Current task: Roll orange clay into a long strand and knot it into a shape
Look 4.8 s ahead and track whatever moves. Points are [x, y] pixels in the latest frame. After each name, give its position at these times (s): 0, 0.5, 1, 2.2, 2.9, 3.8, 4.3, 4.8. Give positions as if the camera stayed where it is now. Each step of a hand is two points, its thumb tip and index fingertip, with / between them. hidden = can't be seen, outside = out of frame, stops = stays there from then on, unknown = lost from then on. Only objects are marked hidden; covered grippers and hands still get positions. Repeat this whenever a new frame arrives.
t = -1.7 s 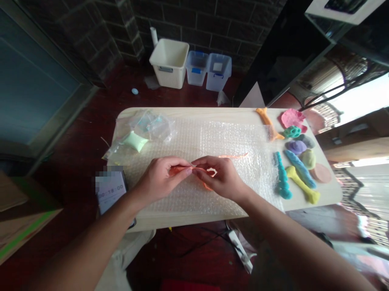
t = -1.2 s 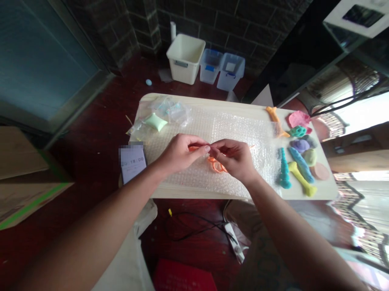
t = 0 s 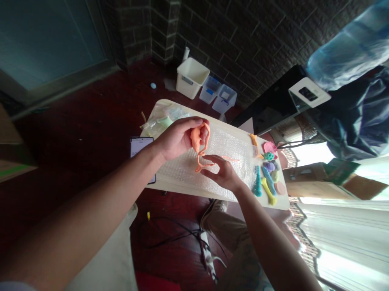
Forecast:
orange clay lump with a long strand: [199, 140] [189, 129] [207, 154] [206, 149] [205, 155] [206, 150] [206, 151] [208, 153]
left hand: [204, 122]/[207, 127] [187, 113]/[187, 114] [214, 150]/[216, 149] [212, 154]/[210, 148] [209, 155]/[208, 154] [211, 152]/[211, 152] stops
right hand: [202, 171]/[202, 158] [225, 162]/[223, 164] [223, 159]/[222, 148] [214, 151]/[211, 150] [211, 156]/[210, 154] [213, 154]/[212, 151] stops

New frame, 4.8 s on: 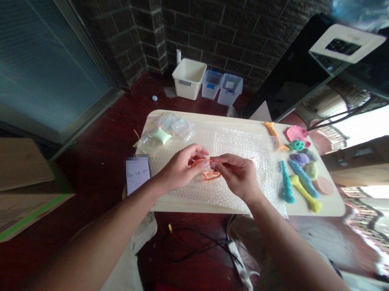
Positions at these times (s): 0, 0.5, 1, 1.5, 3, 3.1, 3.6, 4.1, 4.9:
orange clay lump with a long strand: [204, 162] [205, 167] [207, 174] [206, 168] [206, 158] stops
left hand: [209, 162]/[209, 158] [216, 170]/[216, 165] [212, 175]/[214, 176] [212, 170]/[211, 172] [212, 161]/[208, 164] [214, 159]/[214, 162] [214, 162]/[215, 157] [214, 163]/[212, 163] [215, 162]/[214, 158]
right hand: [212, 165]/[210, 161] [215, 169]/[213, 166] [215, 177]/[211, 176] [213, 170]/[209, 167] [215, 158]/[211, 158] stops

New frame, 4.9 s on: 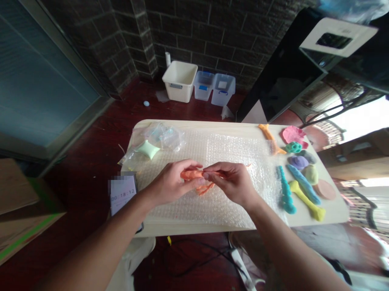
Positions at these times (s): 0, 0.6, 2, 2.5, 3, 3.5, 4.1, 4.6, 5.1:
orange clay lump with a long strand: [195, 175] [195, 172] [187, 194] [188, 184] [190, 180] [189, 176] [189, 177] [184, 194] [184, 185]
left hand: [206, 180]/[205, 173] [204, 175]/[204, 174] [197, 202]/[196, 190] [198, 189]/[198, 180] [199, 184]/[199, 175] [197, 178]/[197, 175] [195, 178]/[197, 175] [194, 199]/[195, 192] [193, 189]/[196, 185]
right hand: [205, 175]/[202, 173] [203, 173]/[201, 170] [200, 200]/[194, 196] [200, 187]/[195, 184] [199, 183]/[196, 181] [198, 177]/[192, 171] [198, 179]/[194, 172] [195, 203]/[192, 194] [193, 191]/[191, 188]

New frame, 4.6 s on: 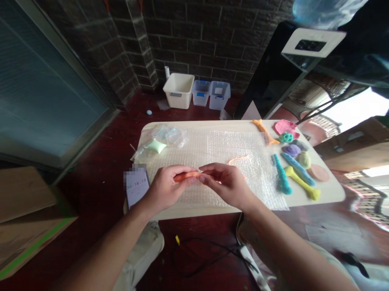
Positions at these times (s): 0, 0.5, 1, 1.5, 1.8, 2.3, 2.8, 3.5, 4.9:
orange clay lump with a long strand: [190, 175] [189, 170] [193, 167] [193, 167] [194, 173] [197, 182] [199, 194] [196, 188] [194, 184]
left hand: [199, 178]/[199, 175] [197, 172]/[199, 170] [199, 169]/[200, 161] [198, 168]/[200, 165] [202, 177]/[202, 172] [201, 183]/[202, 186] [201, 199]/[191, 208] [197, 191]/[199, 192] [200, 186]/[202, 184]
right hand: [200, 180]/[196, 175] [198, 172]/[195, 172] [199, 166]/[198, 168] [199, 166]/[194, 165] [201, 173]/[195, 171] [204, 181]/[199, 180] [201, 198]/[193, 195] [203, 192]/[198, 190] [204, 187]/[201, 182]

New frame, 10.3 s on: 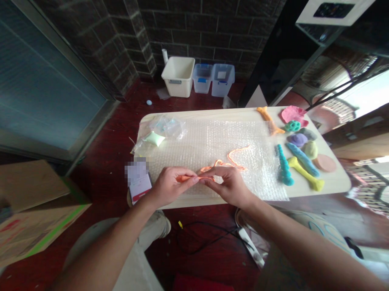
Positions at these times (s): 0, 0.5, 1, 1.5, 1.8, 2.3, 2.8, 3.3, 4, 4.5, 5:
left hand: [198, 179]/[198, 183] [201, 185]/[199, 174] [199, 180]/[198, 180] [197, 178]/[197, 177] [197, 178]/[197, 180] [197, 178]/[200, 174] [197, 180]/[198, 177] [192, 175]/[193, 177] [194, 178]/[195, 179] [196, 177]/[196, 177] [196, 176]/[196, 176]

